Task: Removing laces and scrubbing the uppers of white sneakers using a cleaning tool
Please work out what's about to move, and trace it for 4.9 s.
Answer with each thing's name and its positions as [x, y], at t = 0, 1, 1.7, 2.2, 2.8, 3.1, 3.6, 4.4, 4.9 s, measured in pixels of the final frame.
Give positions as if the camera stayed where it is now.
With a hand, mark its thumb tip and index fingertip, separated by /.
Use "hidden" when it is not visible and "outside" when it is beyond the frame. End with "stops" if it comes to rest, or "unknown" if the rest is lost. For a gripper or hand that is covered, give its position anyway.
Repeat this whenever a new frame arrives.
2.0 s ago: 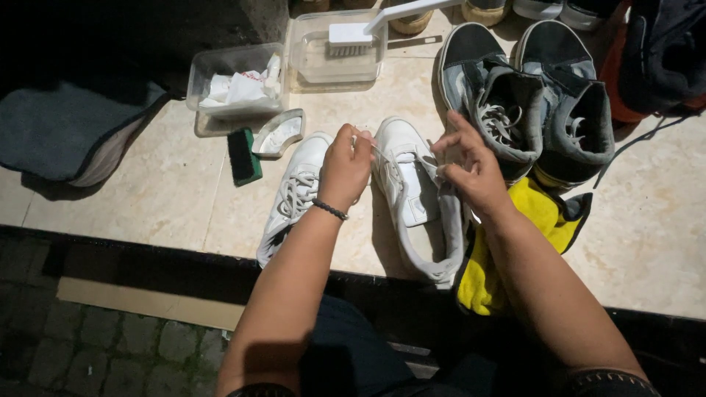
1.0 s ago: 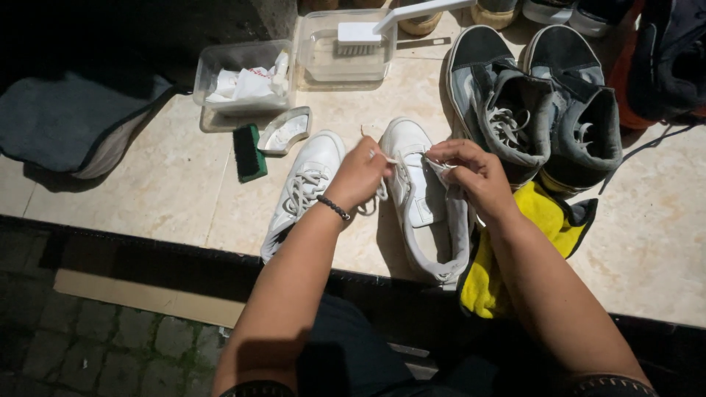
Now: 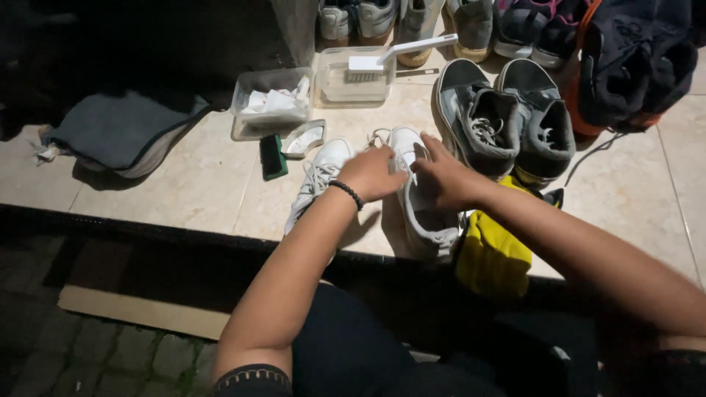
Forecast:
white sneaker: [422, 193] [415, 174] [422, 173] stops
toothbrush: hidden [455, 175] [455, 175] [455, 175] [455, 175] [455, 175] [456, 157] [444, 123] [433, 130]
left hand: [406, 174]/[392, 158] [397, 177]/[390, 149] [401, 166]/[389, 140] [397, 170]/[410, 142] [384, 168]/[384, 126] [387, 168]/[403, 141] [400, 164]/[409, 155] [397, 166]/[410, 167] [400, 168]/[411, 168]
right hand: [436, 204]/[414, 172] [421, 105]/[422, 107] [431, 100]/[434, 86] [456, 144]/[456, 144] [443, 160]/[428, 147] [447, 156]/[433, 140] [450, 172]/[461, 152] [461, 131]/[440, 121] [447, 140]/[435, 126]

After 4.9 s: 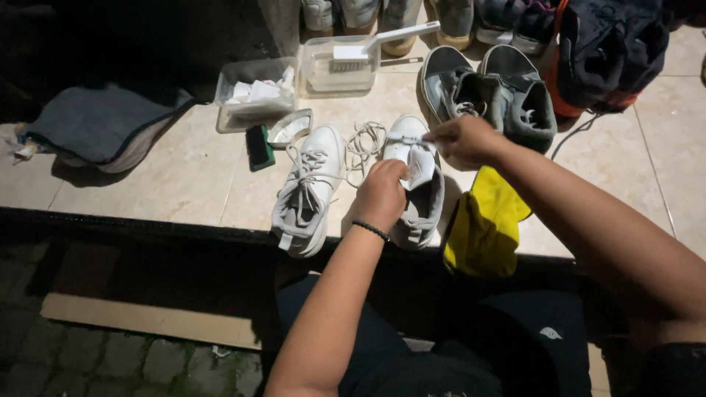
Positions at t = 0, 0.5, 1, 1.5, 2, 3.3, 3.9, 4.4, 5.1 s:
white sneaker: [413, 181] [413, 183] [415, 183] [412, 182] [411, 184] [414, 178] [414, 183] [391, 174] [395, 174]
toothbrush: [425, 140] [420, 137] [426, 127] [435, 129] [441, 134] [428, 150] [442, 143] [436, 135] [422, 170]
left hand: [394, 180]/[404, 179] [394, 179]/[404, 181] [396, 181]/[404, 177] [407, 179]/[413, 150] [408, 191]/[425, 176] [439, 214]/[425, 204] [408, 205]/[404, 200] [390, 208]/[359, 197] [402, 214]/[369, 211]
right hand: [440, 150]/[426, 137] [433, 144]/[418, 137] [445, 138]/[433, 127] [422, 174]/[440, 135] [432, 166]/[437, 162] [443, 166]/[433, 149] [455, 160]/[447, 142] [456, 155]/[440, 130] [452, 170]/[430, 163]

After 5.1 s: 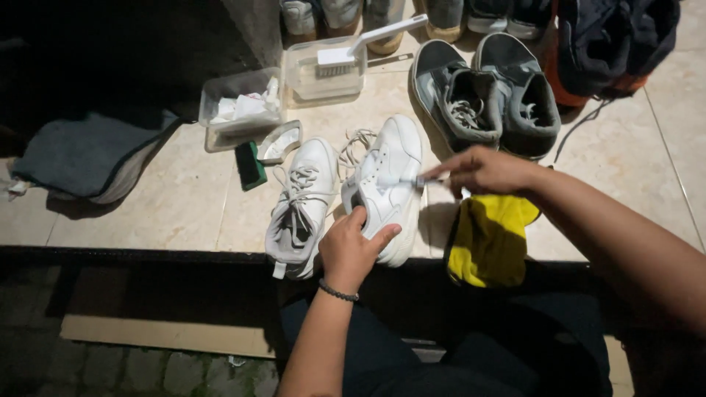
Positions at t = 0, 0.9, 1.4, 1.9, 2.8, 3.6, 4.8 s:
white sneaker: [388, 190] [395, 191] [390, 190] [397, 192] [403, 189] [401, 190] [398, 191]
toothbrush: [417, 182] [431, 167] [411, 181] [404, 193] [422, 204] [434, 197] [428, 172]
left hand: [399, 232]/[363, 230] [388, 205]/[374, 185] [383, 214]/[370, 172] [383, 222]/[376, 165] [390, 219]/[381, 173] [393, 219]/[386, 172] [394, 217]/[377, 168]
right hand: [448, 181]/[424, 175] [456, 190]/[438, 166] [437, 200]/[417, 181] [432, 217]/[412, 197] [445, 218]/[429, 196] [440, 223]/[442, 202] [448, 200]/[437, 175]

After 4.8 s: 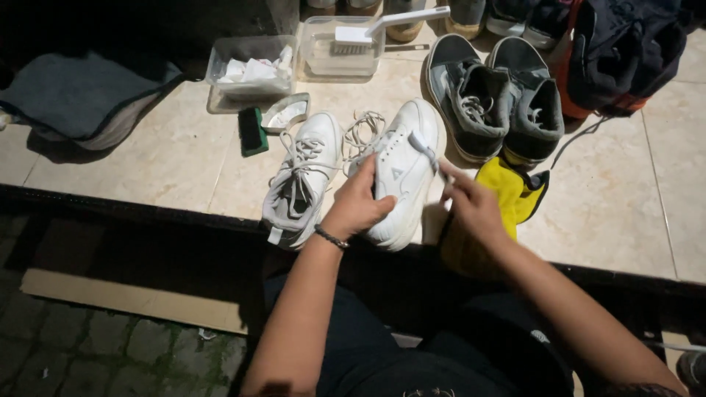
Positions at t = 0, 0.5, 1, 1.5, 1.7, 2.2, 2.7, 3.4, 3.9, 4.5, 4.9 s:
white sneaker: [404, 174] [404, 174] [399, 174] [397, 176] [397, 176] [397, 170] [395, 171] [391, 169] [389, 168] stops
toothbrush: [435, 161] [424, 189] [418, 195] [413, 77] [386, 62] [375, 56] [382, 60] [429, 207] [426, 207] [434, 196] [435, 202]
left hand: [397, 199]/[386, 149] [395, 197]/[384, 148] [396, 196]/[378, 152] [407, 200]/[386, 171] [412, 203]/[383, 170] [402, 209]/[393, 177] [418, 202]/[389, 171] [400, 195]/[355, 154] [392, 195]/[349, 153] stops
right hand: [450, 190]/[442, 165] [442, 214]/[431, 190] [434, 222]/[425, 214] [430, 105]/[423, 81] [405, 74]/[403, 64] [390, 57]/[387, 61] [399, 67]/[394, 66] [438, 240]/[437, 211] [431, 241]/[433, 211] [444, 226]/[438, 200] [452, 231]/[447, 204]

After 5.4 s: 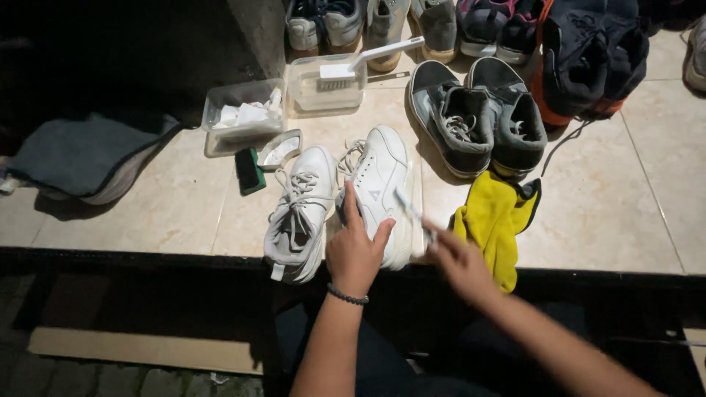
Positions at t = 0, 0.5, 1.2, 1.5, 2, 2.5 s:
toothbrush: [418, 219] [409, 201] [417, 170] [411, 177] [395, 205] [419, 171]
left hand: [391, 221]/[344, 182] [398, 224]/[352, 186] [399, 225]/[347, 183] [403, 227]/[348, 180] [395, 228]/[329, 180] [404, 231]/[380, 187]
right hand: [431, 249]/[425, 226] [429, 226]/[414, 204] [439, 191]/[421, 167] [436, 198]/[417, 180] [425, 218]/[404, 202] [438, 187]/[423, 169]

